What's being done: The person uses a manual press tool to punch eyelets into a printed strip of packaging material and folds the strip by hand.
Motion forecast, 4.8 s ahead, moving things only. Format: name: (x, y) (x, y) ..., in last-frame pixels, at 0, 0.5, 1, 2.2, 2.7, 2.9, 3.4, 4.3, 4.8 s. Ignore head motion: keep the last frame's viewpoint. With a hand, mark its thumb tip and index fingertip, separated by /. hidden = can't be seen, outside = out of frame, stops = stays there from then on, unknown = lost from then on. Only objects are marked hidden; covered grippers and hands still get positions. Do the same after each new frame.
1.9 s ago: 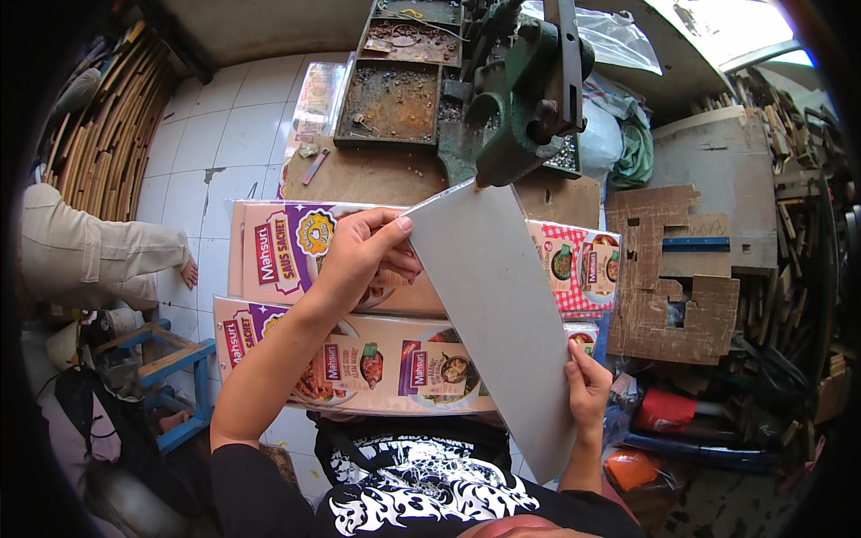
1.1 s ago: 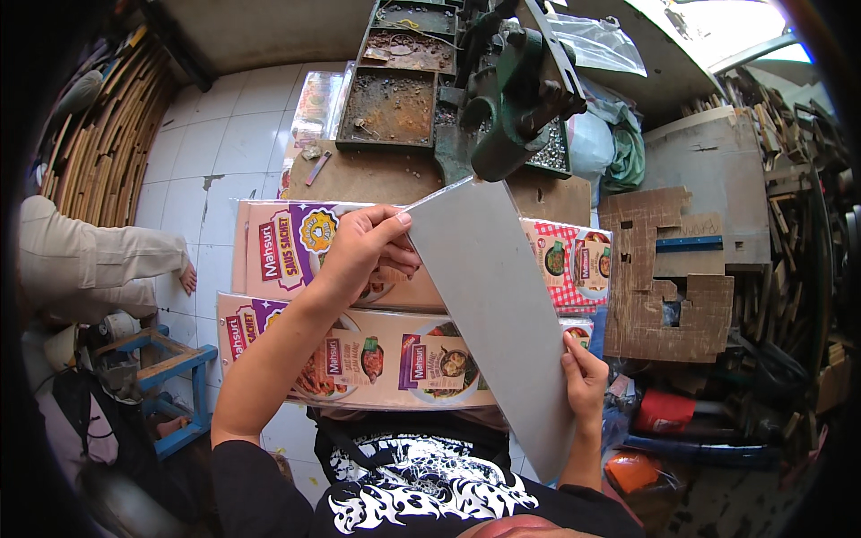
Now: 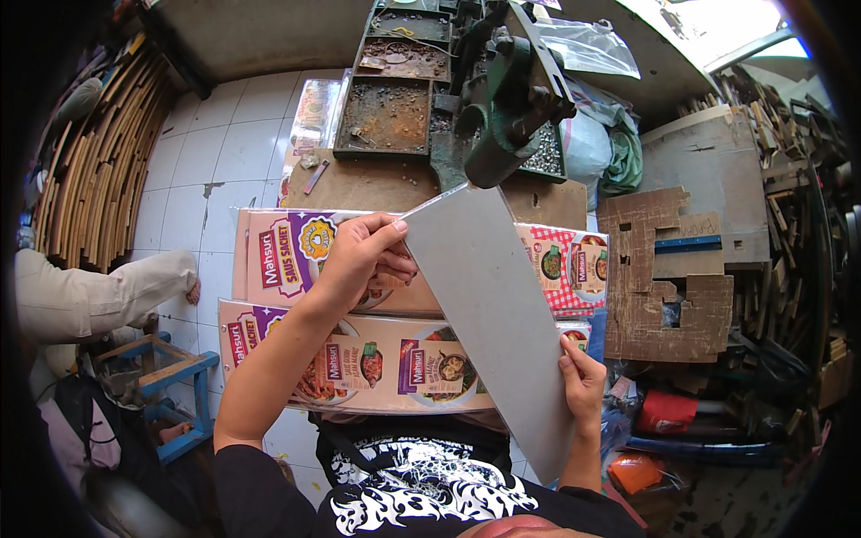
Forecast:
printed Mahsuri packaging strip with grey back: (494, 323) (493, 323) (493, 323) (492, 322) (482, 331) stops
left hand: (401, 222)/(408, 231) (400, 223)/(407, 232) (400, 223)/(407, 231) (400, 224)/(407, 234) (391, 238)/(400, 245) (388, 240)/(397, 250) (383, 238)/(392, 245) (387, 237)/(395, 245) (392, 238)/(401, 245)
right hand: (563, 356)/(565, 337) (563, 356)/(564, 337) (562, 356)/(564, 337) (563, 358)/(565, 339) (554, 372)/(553, 358) (558, 327)/(560, 319) (535, 143)/(536, 140) (520, 138)/(524, 138) (539, 129)/(543, 130)

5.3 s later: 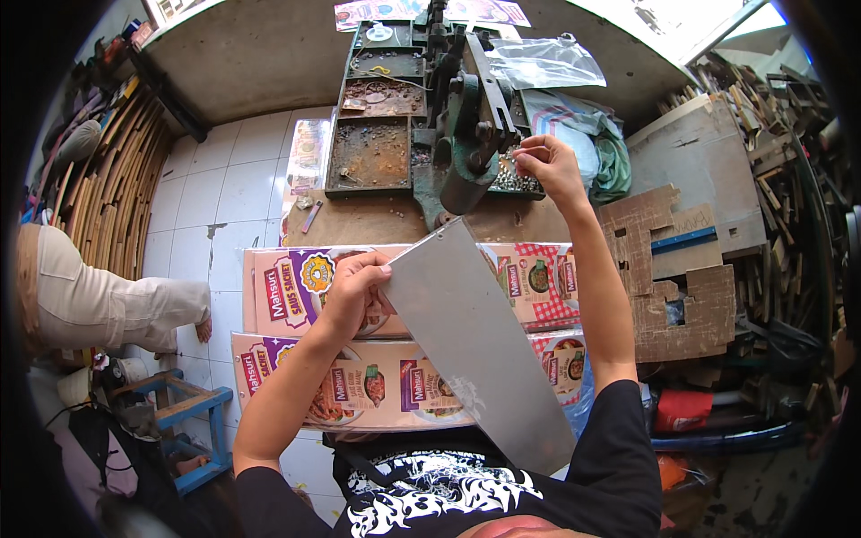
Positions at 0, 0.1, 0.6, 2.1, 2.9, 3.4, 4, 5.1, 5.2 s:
printed Mahsuri packaging strip with grey back: (476, 347) (478, 347) (473, 348) (474, 350) (472, 348) (475, 350) (506, 322) stops
small metal eyelet: (515, 153) (517, 153) (512, 207) (450, 221) (447, 219) (447, 219) hidden hidden hidden
left hand: (382, 266)/(394, 272) (382, 266)/(395, 272) (381, 265)/(392, 272) (379, 281)/(393, 287) (385, 279)/(400, 283) (386, 278)/(395, 279) (418, 230)/(424, 239) (429, 235)/(439, 242) (429, 236)/(439, 243)
right hand: (520, 153)/(521, 147) (522, 154)/(522, 145) (519, 212)/(525, 195) (456, 221)/(460, 193) (491, 238)/(488, 208) (512, 344)/(517, 307) (534, 305)/(541, 269) (542, 300)/(548, 269) (542, 300)/(548, 269)

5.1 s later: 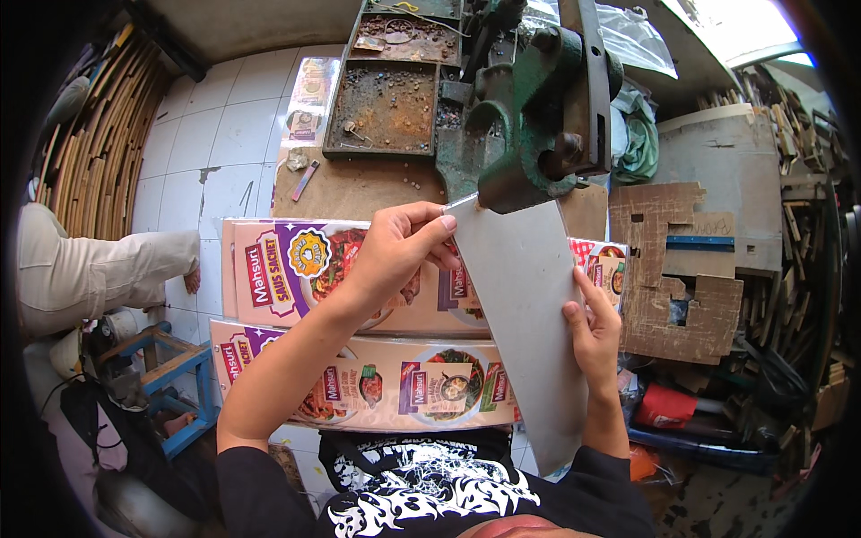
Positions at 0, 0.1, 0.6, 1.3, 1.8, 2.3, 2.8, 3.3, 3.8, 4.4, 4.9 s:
printed Mahsuri packaging strip with grey back: (527, 323) (528, 322) (527, 325) (529, 327) (528, 323) (527, 327) (529, 323) (531, 328) (541, 368) (517, 388) (516, 407)
right hand: (566, 304)/(578, 270) (566, 304)/(578, 270) (569, 301)/(579, 266) (569, 300)/(580, 266) (569, 301)/(580, 266) (568, 301)/(579, 266) (570, 303)/(579, 268) (571, 309)/(585, 275) (579, 371)/(606, 341) (534, 387)/(515, 360) (511, 391)/(437, 411)

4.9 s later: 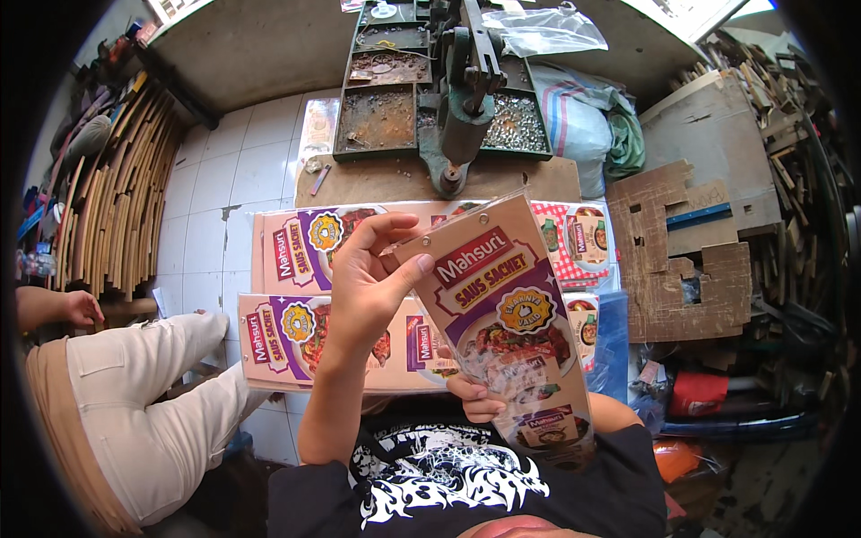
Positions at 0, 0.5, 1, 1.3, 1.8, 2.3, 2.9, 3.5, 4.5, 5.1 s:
printed Mahsuri packaging strip with grey back: (509, 336) (512, 339) (507, 344) (491, 340) (496, 328) (488, 325) (431, 364) (433, 335) stops
left hand: (430, 261)/(414, 218) (430, 259)/(410, 219) (421, 251)/(405, 226) (390, 245)/(371, 226) (397, 251)/(399, 230) (379, 281)/(371, 250) (287, 307)/(293, 272) (254, 332)/(240, 316) (335, 313)/(302, 287) (402, 305)/(381, 281)
right hand: (507, 335)/(439, 358) (530, 324)/(435, 365) (519, 328)/(432, 369) (487, 355)/(428, 398) (508, 386)/(459, 426) (513, 379)/(481, 415) (535, 379)/(489, 411) (629, 312)/(632, 291) (614, 281)/(621, 271) (551, 243)/(556, 216)

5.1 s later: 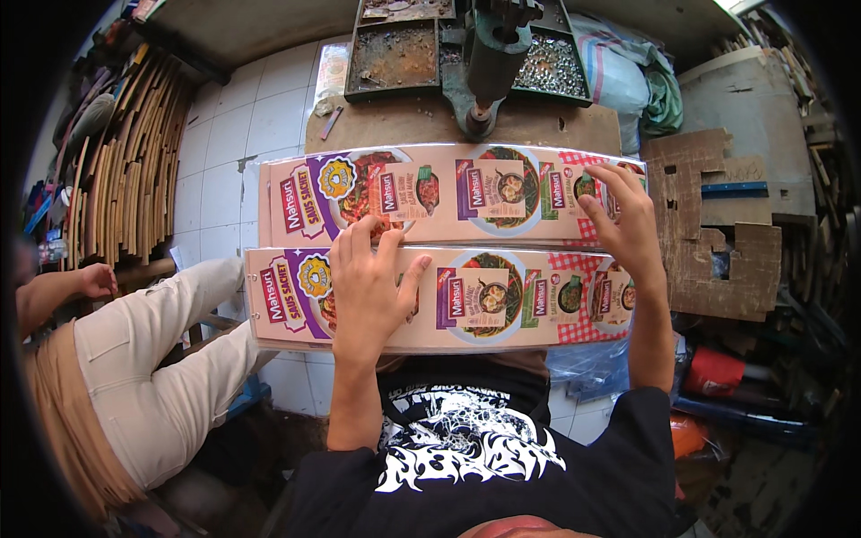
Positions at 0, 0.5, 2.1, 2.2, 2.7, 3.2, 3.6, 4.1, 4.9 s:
small metal eyelet: hidden hidden hidden hidden hidden (519, 107) (492, 117) (487, 118) (481, 117)
left hand: (421, 258)/(399, 231) (429, 246)/(410, 208) unknown
right hand: (589, 198)/(596, 169) (629, 184)/(649, 166) (533, 58)/(531, 55) (534, 60)/(530, 57) (545, 50)/(541, 45) (518, 108)/(517, 101) (497, 119)/(498, 113) (495, 125)/(496, 113) (642, 195)/(649, 186)

